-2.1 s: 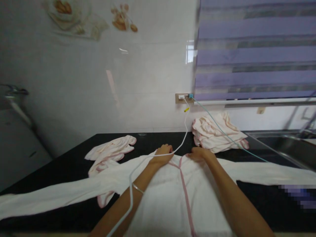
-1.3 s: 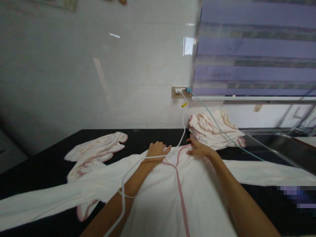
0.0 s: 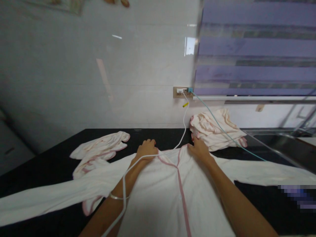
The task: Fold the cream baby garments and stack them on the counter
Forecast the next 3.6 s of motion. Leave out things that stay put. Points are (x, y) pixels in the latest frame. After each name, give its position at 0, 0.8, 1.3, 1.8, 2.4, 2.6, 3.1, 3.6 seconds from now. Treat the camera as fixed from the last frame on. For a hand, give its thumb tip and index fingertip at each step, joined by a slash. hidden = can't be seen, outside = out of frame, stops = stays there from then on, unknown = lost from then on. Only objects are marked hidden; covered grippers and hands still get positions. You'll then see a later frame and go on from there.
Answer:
left hand: (156, 148)/(155, 146) (153, 141)/(150, 142) (161, 148)/(156, 151) (166, 152)/(165, 154) (172, 156)/(172, 150) (176, 160)/(176, 152) (176, 159)/(177, 152) (177, 157)/(176, 150)
right hand: (189, 144)/(192, 140) (190, 142)/(191, 140) (186, 142)/(187, 143) (181, 149)/(182, 149) (181, 150)/(180, 144) (179, 151)/(178, 142) (178, 150)/(178, 143) (211, 166)/(205, 153)

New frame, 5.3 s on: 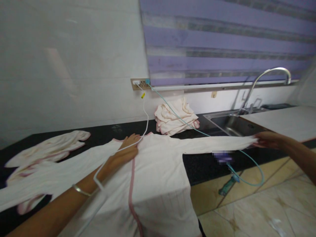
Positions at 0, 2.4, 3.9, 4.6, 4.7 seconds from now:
cream baby romper with pink trim: (136, 184) (124, 190) (131, 190) (134, 189) (135, 189)
right hand: (255, 139)/(251, 139) (167, 119)/(175, 124) (160, 169)/(160, 155) (149, 154)/(149, 145) (148, 155)/(148, 148)

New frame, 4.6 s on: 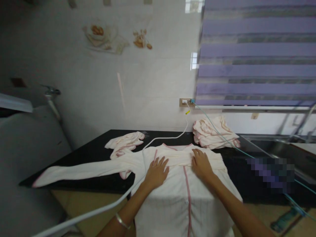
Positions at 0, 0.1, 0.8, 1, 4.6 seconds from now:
left hand: (167, 168)/(168, 160) (167, 169)/(167, 160) (133, 166)/(134, 160) (123, 167)/(125, 165) unknown

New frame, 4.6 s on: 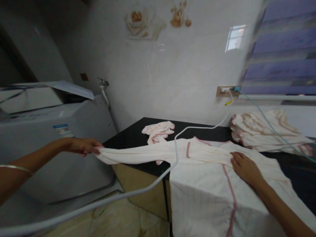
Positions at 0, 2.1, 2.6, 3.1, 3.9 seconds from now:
right hand: (233, 160)/(230, 154) (232, 158)/(229, 153) (231, 157)/(229, 153) (232, 155)/(231, 146) unknown

